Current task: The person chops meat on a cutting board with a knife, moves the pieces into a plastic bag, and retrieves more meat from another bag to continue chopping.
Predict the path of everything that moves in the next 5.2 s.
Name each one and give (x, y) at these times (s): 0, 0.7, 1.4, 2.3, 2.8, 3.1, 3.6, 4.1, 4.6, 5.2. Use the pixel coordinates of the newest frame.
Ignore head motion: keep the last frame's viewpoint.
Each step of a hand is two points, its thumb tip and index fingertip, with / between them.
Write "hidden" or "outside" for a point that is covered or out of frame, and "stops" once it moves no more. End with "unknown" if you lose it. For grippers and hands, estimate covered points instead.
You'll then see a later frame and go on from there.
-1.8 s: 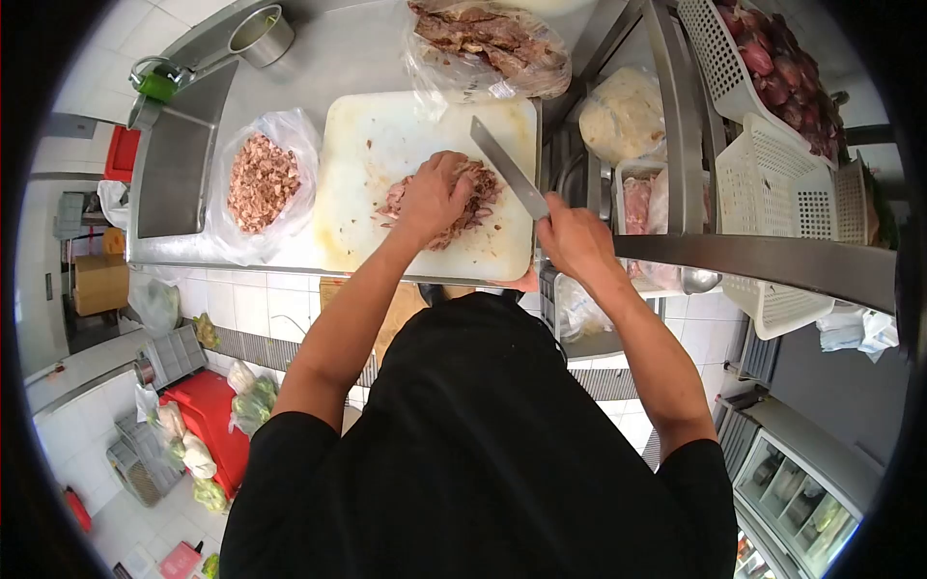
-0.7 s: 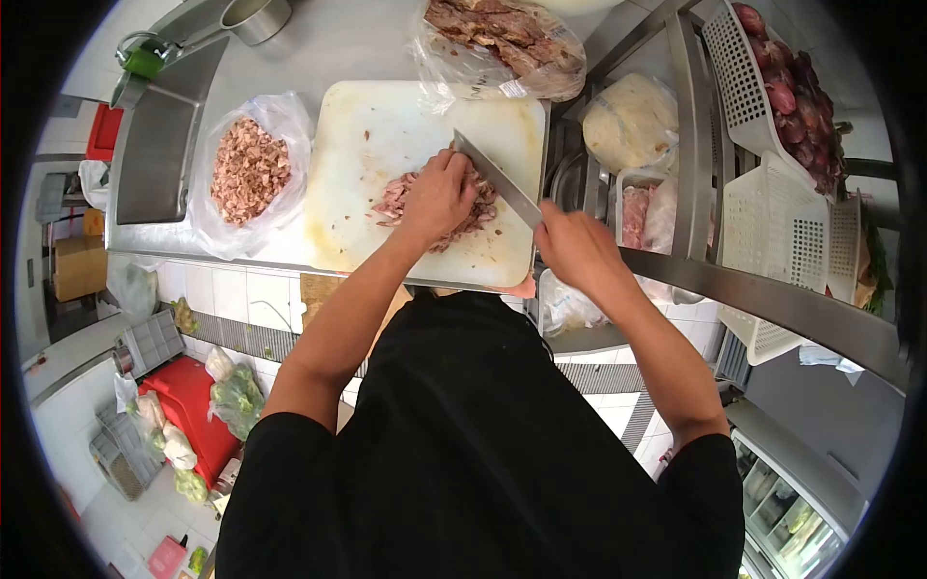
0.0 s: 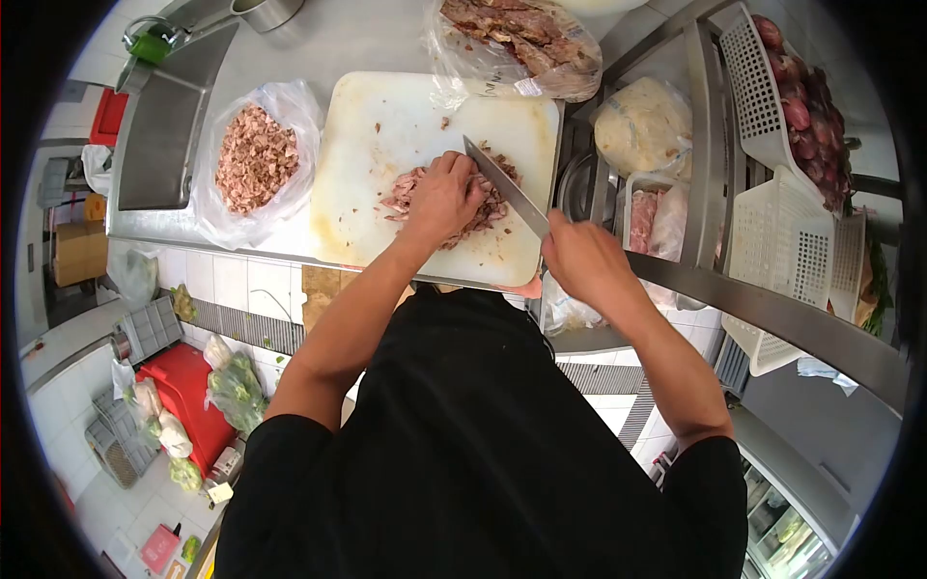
steel cleaver with brown handle: (508, 190) (502, 193) (466, 167) (470, 170) (459, 163) (435, 156) (449, 183) (453, 192) (457, 205) (419, 183)
batch of chopped pink meat: (446, 198) (451, 195) (457, 191) (460, 196) (461, 189) (463, 183) (463, 186) (461, 185) (462, 187) (454, 186)
left hand: (475, 181)/(470, 163) (470, 183)/(464, 168) (462, 182)/(455, 172) (445, 182)/(443, 169) (451, 186)/(445, 176) (448, 187)/(445, 179) (441, 192)/(436, 185) (437, 195)/(434, 185) (431, 200)/(428, 190) (429, 212)/(424, 200)
right hand: (550, 233)/(559, 226) (537, 231)/(547, 229) (509, 212)/(516, 211) (513, 211)/(522, 207) (502, 203)/(511, 195) (474, 193)/(482, 191) (490, 228)/(501, 227) (492, 232)/(502, 229) (497, 243)/(507, 238) (463, 222)/(472, 219)

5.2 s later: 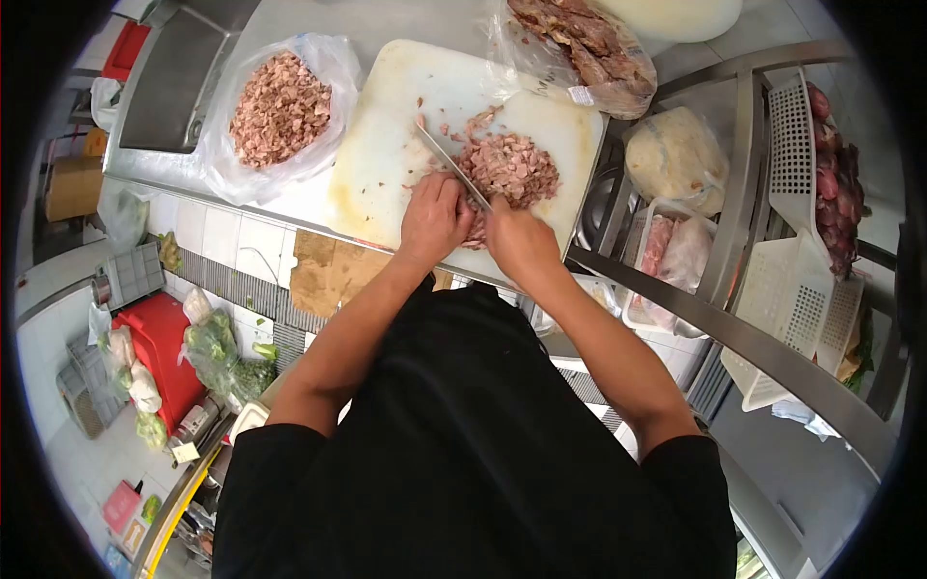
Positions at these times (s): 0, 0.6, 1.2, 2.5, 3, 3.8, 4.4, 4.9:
steel cleaver with brown handle: (456, 168) (515, 175) (491, 218) (491, 225) (489, 227) (434, 177) (447, 199) (441, 192)
batch of chopped pink meat: (497, 179) (484, 193) (498, 186) (497, 184) (495, 185) stops
left hand: (462, 200)/(460, 187) (412, 117)/(415, 95) (454, 201)/(455, 185) (457, 217)/(455, 195) (453, 216)/(450, 200) (450, 219)/(446, 202) (445, 225)/(442, 211) (439, 228)/(437, 211)
right hand: (496, 217)/(504, 215) (542, 228)/(553, 230) (529, 271)/(538, 267) (531, 270)/(538, 264) (522, 268)/(531, 255) (474, 215)/(484, 209) (494, 244)/(501, 236) (484, 238)/(494, 233)

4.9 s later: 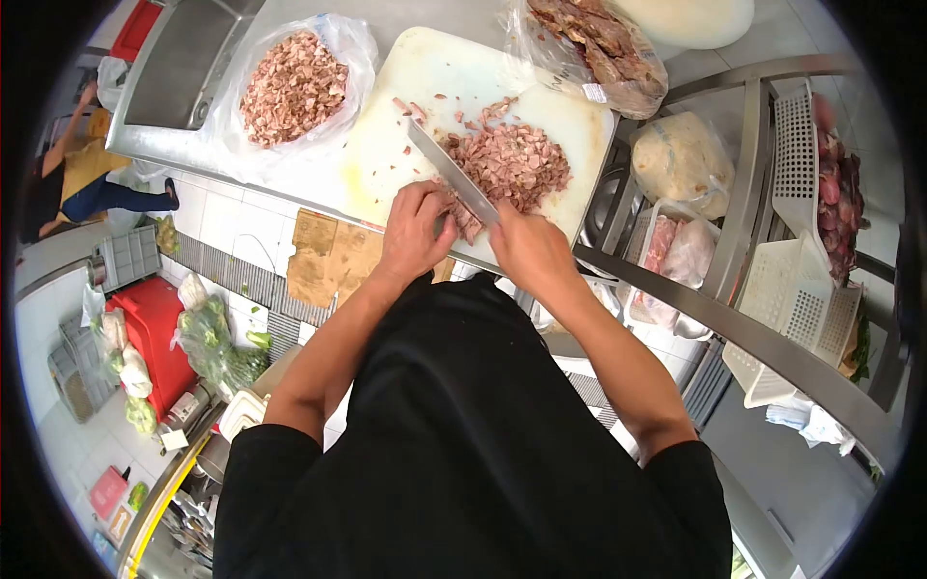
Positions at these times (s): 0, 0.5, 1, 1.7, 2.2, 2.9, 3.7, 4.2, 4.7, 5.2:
steel cleaver with brown handle: (455, 177) (443, 166) (432, 164) (468, 230) (502, 156) (528, 161) (528, 196) (522, 174) (363, 104) (321, 40)
batch of chopped pink meat: (503, 172) (502, 171) (500, 169) (491, 174) (491, 174) (503, 181) (499, 164) (502, 138) (342, 71) (293, 88)
left hand: (450, 213)/(449, 196) (448, 216)/(448, 200) (442, 219)/(442, 203) (430, 219)/(431, 208) (424, 150)/(407, 115) (497, 208)/(490, 166) (541, 172)/(520, 123) (530, 134)/(510, 97) (359, 49)/(331, 28) (288, 66)/(267, 48)
right hand: (496, 224)/(506, 220) (488, 215)/(492, 210) (480, 210)/(485, 210) (509, 267)/(516, 265) (527, 210)/(538, 209) (548, 208)/(556, 204) (517, 222)/(515, 228) (510, 196)/(507, 202) (351, 119)/(360, 128) (341, 69)/(357, 69)

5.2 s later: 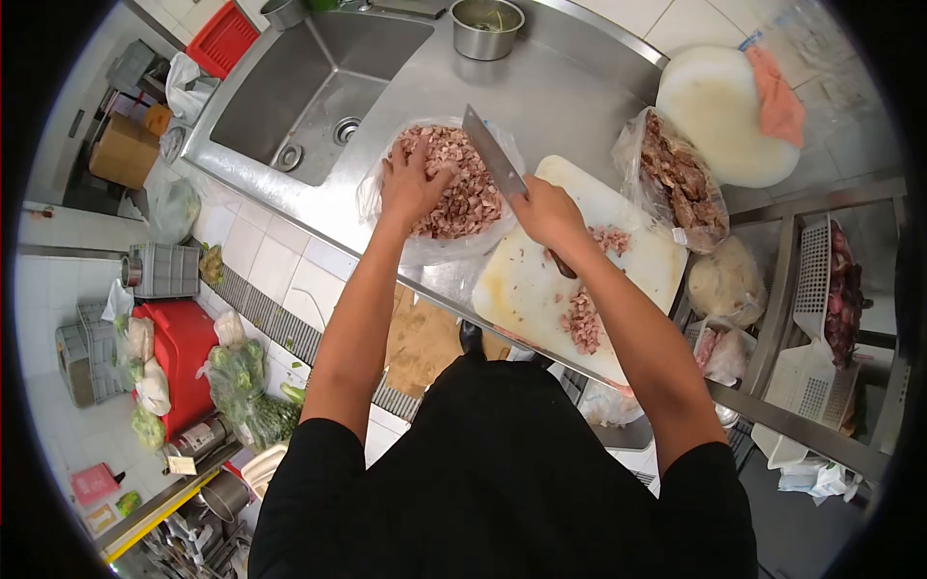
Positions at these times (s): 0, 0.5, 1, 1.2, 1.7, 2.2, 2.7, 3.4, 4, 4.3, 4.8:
steel cleaver with brown handle: (497, 156) (647, 289) (611, 267) (613, 316) (648, 367) (618, 336) (619, 349) (585, 310) (498, 245) (578, 282) (690, 321)
left hand: (448, 164)/(422, 135) (567, 257)/(558, 231) (561, 234)/(562, 213) (577, 260)/(579, 238) (589, 262)/(591, 240) (586, 308)/(595, 270) (577, 304)/(577, 258) (604, 310)/(597, 272) (459, 150)/(435, 130) (489, 170)/(470, 136) (592, 153)/(590, 125)
right hand: (517, 194)/(522, 194) (644, 332)/(645, 325) (634, 311)/(634, 298) (631, 350)/(631, 339) (638, 397)/(633, 396) (612, 369)/(607, 374) (609, 380)/(604, 381) (572, 348)/(565, 352) (509, 290)/(504, 294) (577, 328)/(571, 331) (668, 372)/(672, 361)

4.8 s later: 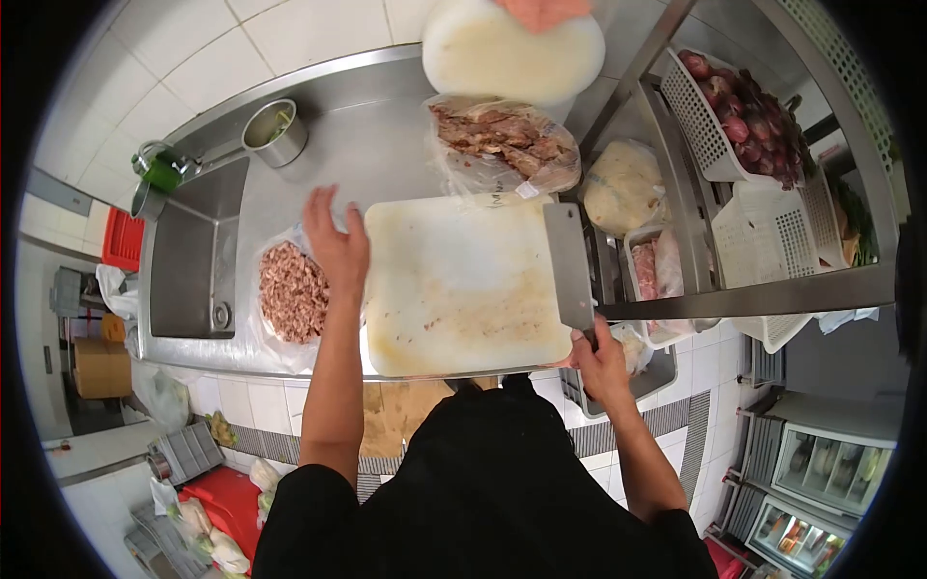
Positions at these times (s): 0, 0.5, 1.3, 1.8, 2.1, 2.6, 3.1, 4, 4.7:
steel cleaver with brown handle: (569, 268) (554, 296) (557, 294) (555, 294) (555, 296) (557, 295) (574, 288) (491, 292) (456, 277)
long chunk of cooked meat: hidden hidden (502, 165) (492, 164) (500, 141) (426, 29) (467, 250) (494, 286) (486, 272)
left hand: (353, 201)/(336, 182) (525, 166)/(533, 149) (502, 159)/(506, 154) (470, 154)/(475, 138) (473, 133)/(479, 113) (445, 66)/(442, 51) (464, 250)/(455, 247) (460, 337)/(458, 312) (435, 336)/(430, 317)
right hand: (574, 331)/(578, 317) (573, 341)/(577, 325) (580, 338)/(583, 325) (575, 340)/(579, 324) (575, 341)/(580, 324) (577, 334)/(583, 321) (577, 332)/(580, 327) (524, 329)/(529, 320) (498, 306)/(502, 298)

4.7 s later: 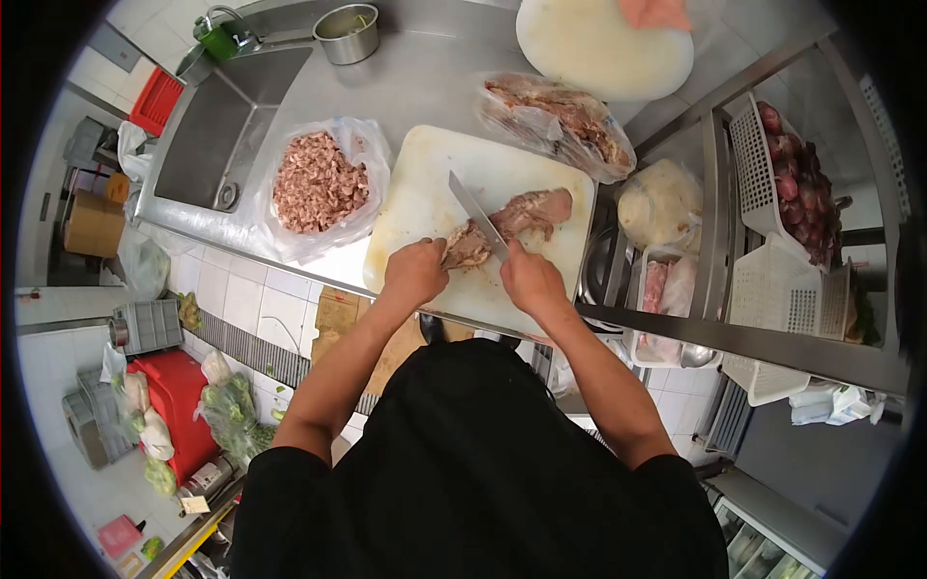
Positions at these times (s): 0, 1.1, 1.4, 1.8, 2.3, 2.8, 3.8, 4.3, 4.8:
steel cleaver with brown handle: (479, 217) (592, 245) (625, 302) (629, 313) (600, 272) (586, 257) (562, 262) stops
clear plastic bag of large meat pieces: (558, 126) (558, 126) (568, 127) (555, 128) (528, 106) stops
long chunk of cooked meat: (507, 226) (530, 228) (530, 228) (530, 228) (530, 228) (530, 228) (505, 273) (496, 273) (496, 273)
bony end piece of cooked meat: hidden (490, 169) (546, 170) (546, 170) (546, 170) (484, 163) (460, 130) stops
small dark meat scrap: hidden hidden hidden hidden hidden hidden (484, 213) (484, 208) (357, 104)
left hand: (437, 267)/(439, 248) (486, 152)/(487, 126) (568, 92)/(565, 74) (551, 81)/(545, 81) (535, 11)/(531, 5) (455, 182)/(467, 146) (515, 285)/(519, 254) (482, 208)/(479, 202) (355, 97)/(356, 97)
right hand: (510, 259)/(517, 253) (586, 296)/(590, 292) (610, 345)/(609, 347) (620, 353)/(618, 360) (599, 316)/(605, 317) (584, 300)/(591, 297) (574, 317)/(580, 298) stops

